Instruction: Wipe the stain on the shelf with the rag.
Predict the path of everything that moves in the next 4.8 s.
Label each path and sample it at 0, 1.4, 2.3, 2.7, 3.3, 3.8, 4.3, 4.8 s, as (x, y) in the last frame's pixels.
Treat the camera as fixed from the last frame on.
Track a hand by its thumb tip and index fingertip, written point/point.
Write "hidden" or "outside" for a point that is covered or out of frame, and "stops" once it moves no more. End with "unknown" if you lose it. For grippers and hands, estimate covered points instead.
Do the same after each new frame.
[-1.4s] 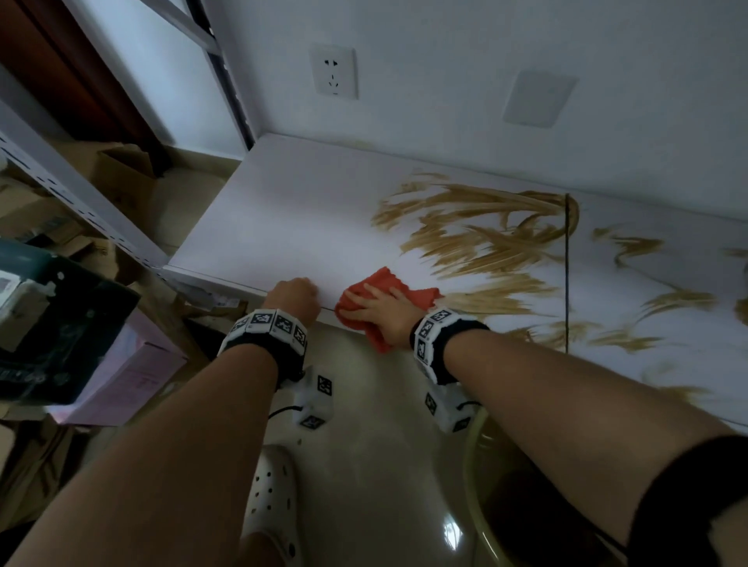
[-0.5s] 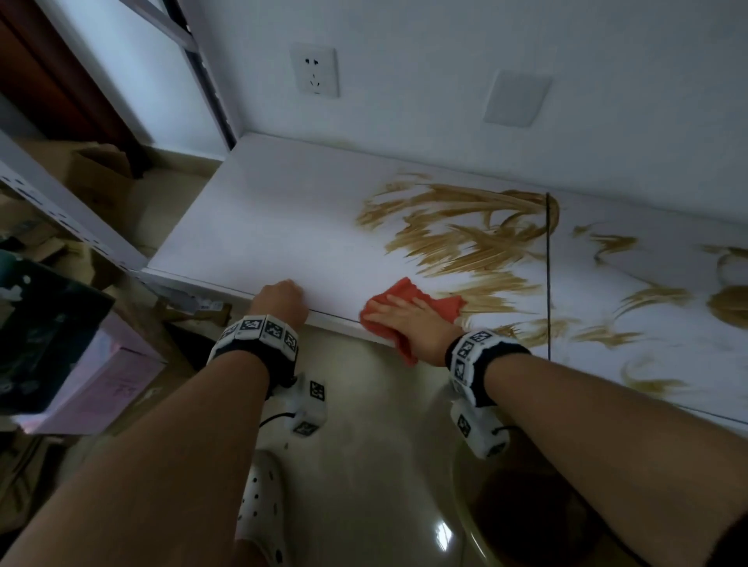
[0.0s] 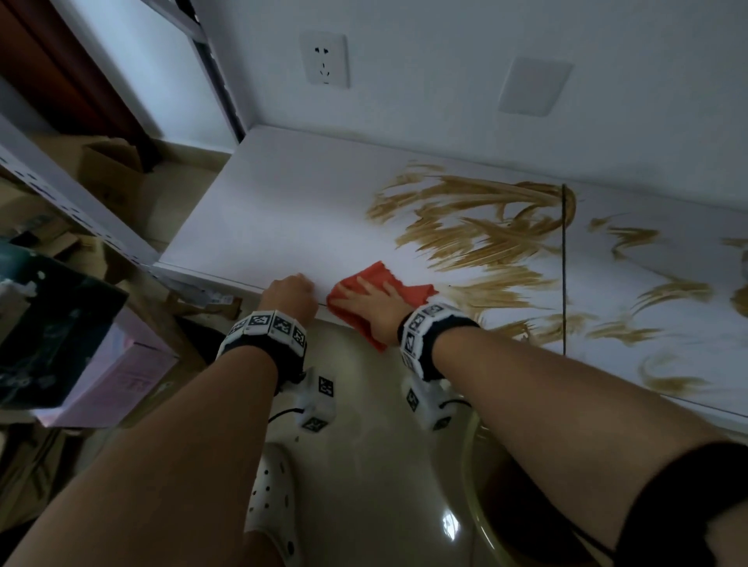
red rag: (375, 300) (438, 294) (423, 305) (498, 306) (499, 314) (451, 309) (534, 320) (484, 333)
left hand: (299, 292)/(302, 284) (331, 292)/(335, 294) (337, 298)/(335, 300) (337, 299)/(333, 292) (351, 289)/(349, 282) (367, 299)/(372, 289) (368, 301)/(370, 286) (370, 301)/(371, 298)
right hand: (375, 325)/(331, 297) (438, 315)/(394, 278) (416, 332)/(377, 296) (495, 325)/(456, 281) (498, 345)/(457, 298) (448, 341)/(406, 300) (543, 342)/(492, 294) (493, 361)/(438, 327)

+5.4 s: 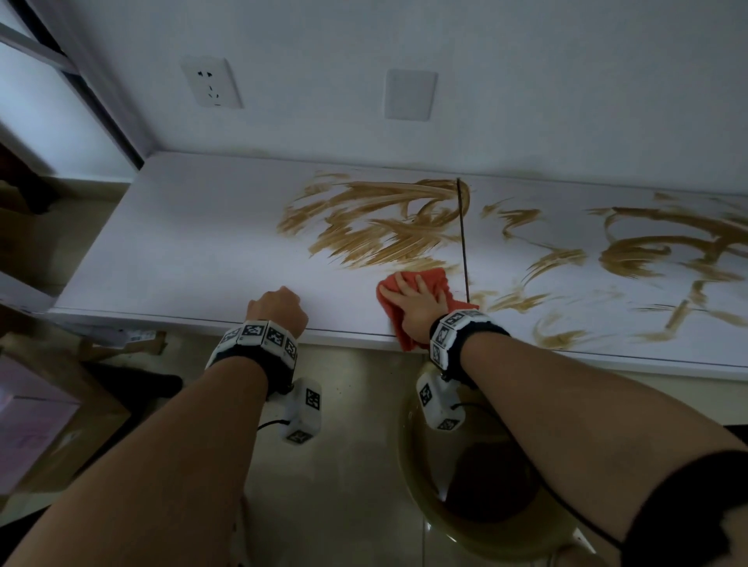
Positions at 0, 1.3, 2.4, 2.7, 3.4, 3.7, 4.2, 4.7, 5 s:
red rag: (417, 302) (398, 316) (403, 284) (437, 291) (433, 270) (450, 292) (428, 267) (376, 294) (363, 271)
left hand: (287, 313)/(288, 308) (309, 316)/(313, 302) (305, 309)/(316, 290) (307, 309)/(316, 296) (305, 303)/(310, 303) (307, 306)/(310, 307) (305, 305)/(313, 299) (302, 305)/(319, 287) (279, 289)/(301, 281)
right hand: (411, 322)/(377, 286) (402, 349)/(361, 310) (396, 305)/(368, 273) (422, 308)/(405, 277) (424, 289)/(405, 255) (430, 311)/(417, 274) (416, 288)/(397, 256) (375, 317)/(340, 293) (368, 296)/(330, 270)

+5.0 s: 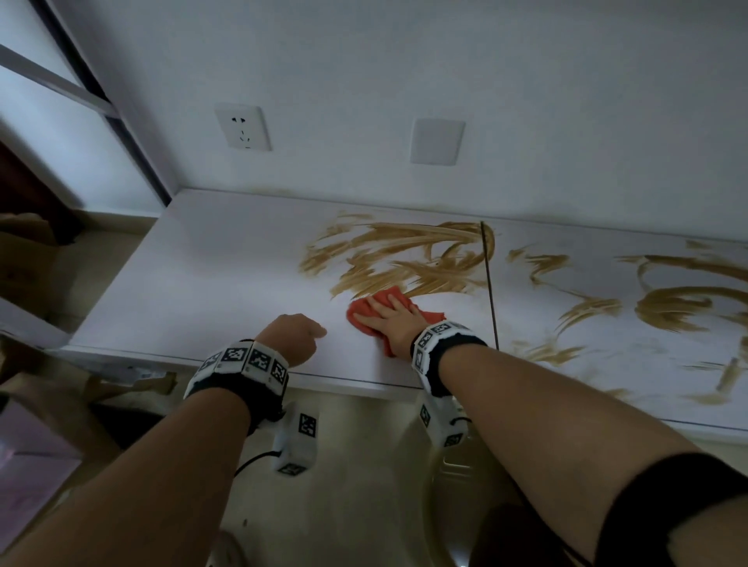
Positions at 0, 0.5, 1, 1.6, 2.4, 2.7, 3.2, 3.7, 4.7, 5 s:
red rag: (387, 316) (425, 329) (358, 299) (371, 319) (439, 314) (403, 303) (498, 306) (445, 300) (393, 333) (372, 328)
left hand: (300, 334)/(322, 325) (293, 340)/(301, 318) (290, 338)/(301, 318) (299, 341)/(299, 342) (303, 330)/(302, 345) (313, 328)/(311, 337) (315, 329)/(310, 336) (309, 329)/(308, 340) (304, 324)/(306, 340) (303, 332)/(301, 343)
right hand: (392, 343)/(352, 313) (421, 355)/(389, 319) (364, 320)/(331, 295) (370, 343)/(337, 319) (425, 333)/(403, 302) (402, 328)/(371, 297) (486, 325)/(473, 286) (438, 316)/(415, 283) (406, 347)/(372, 320) (394, 346)/(351, 328)

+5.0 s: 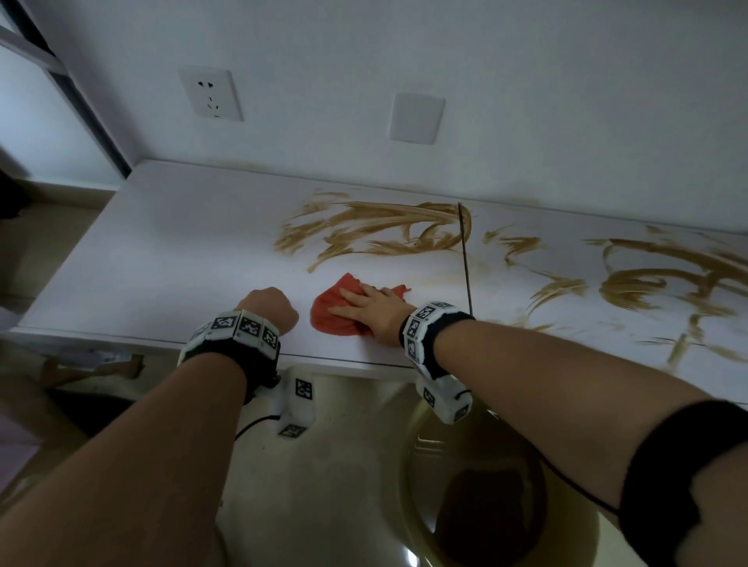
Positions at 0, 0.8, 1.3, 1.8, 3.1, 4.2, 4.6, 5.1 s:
red rag: (351, 307) (375, 281) (368, 255) (422, 261) (474, 279) (412, 281) (441, 297) (384, 292)
left hand: (279, 311)/(278, 323) (283, 301)/(291, 287) (308, 250)/(336, 194) (410, 176)/(411, 180) (446, 272)/(469, 245) (397, 258)/(396, 241) (304, 269)/(317, 268) (301, 296)/(308, 287)
right hand: (373, 325)/(329, 307) (395, 275)/(374, 269) (389, 252)/(355, 239) (464, 173)/(406, 221) (497, 214)/(475, 233) (425, 274)/(427, 277) (446, 292)/(453, 283) (375, 330)/(368, 296)

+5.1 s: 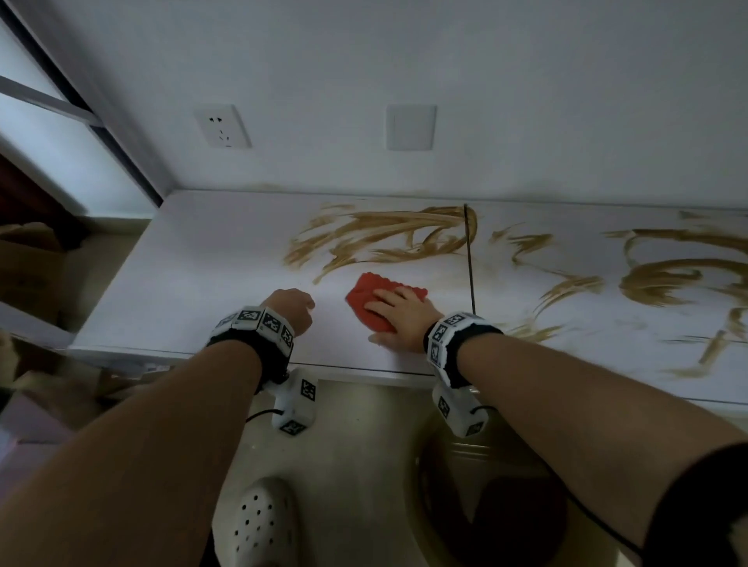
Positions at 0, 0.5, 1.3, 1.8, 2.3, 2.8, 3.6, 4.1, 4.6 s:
red rag: (380, 300) (421, 275) (402, 301) (373, 309) (447, 305) (417, 365) (364, 334) (326, 307) (343, 256)
left hand: (300, 308)/(310, 298) (306, 307)/(306, 320) (307, 310)/(305, 324) (306, 317)/(306, 317) (304, 322)/(307, 308) (307, 331)/(305, 319) (304, 324)/(310, 321) (259, 301)/(259, 309) (255, 299)/(251, 305)
right hand: (372, 338)/(366, 304) (427, 299)/(405, 274) (424, 323)/(386, 303) (390, 334)/(356, 316) (463, 346)/(428, 304) (450, 397)/(406, 372) (403, 348)/(353, 341) (352, 325)/(315, 313) (357, 278)/(330, 256)

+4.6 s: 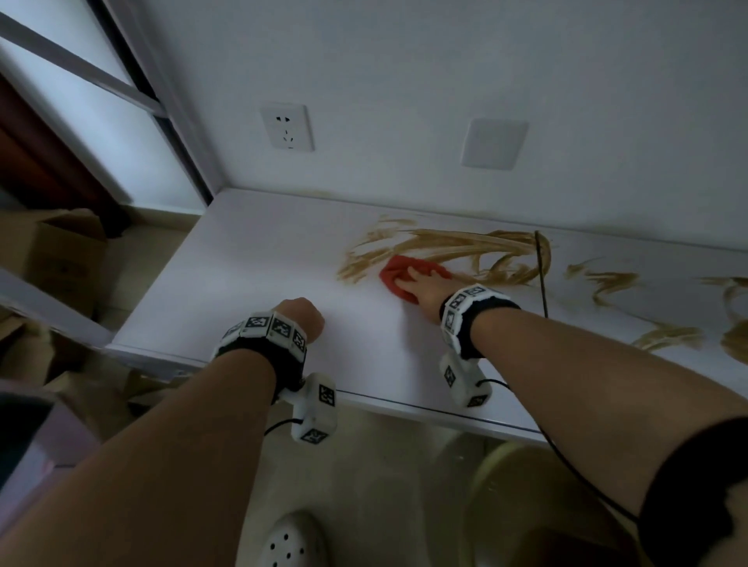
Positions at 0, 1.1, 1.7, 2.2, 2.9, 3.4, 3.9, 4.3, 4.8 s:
red rag: (411, 278) (444, 292) (408, 288) (456, 308) (461, 295) (398, 295) (344, 316) (370, 275) (335, 297)
left hand: (311, 316)/(303, 320) (315, 316)/(312, 327) (319, 317)/(317, 327) (321, 322)/(317, 338) (325, 316)/(326, 328) (313, 323)/(310, 331) (298, 307)/(302, 311) (286, 302)/(289, 298) (275, 305)/(275, 324)
right hand: (426, 305)/(395, 276) (458, 325)/(425, 291) (425, 317)/(390, 289) (474, 341)/(434, 308) (471, 334)/(441, 295) (419, 325)/(381, 296) (360, 339)/(331, 322) (364, 298)/(357, 274) (332, 311)/(333, 290)

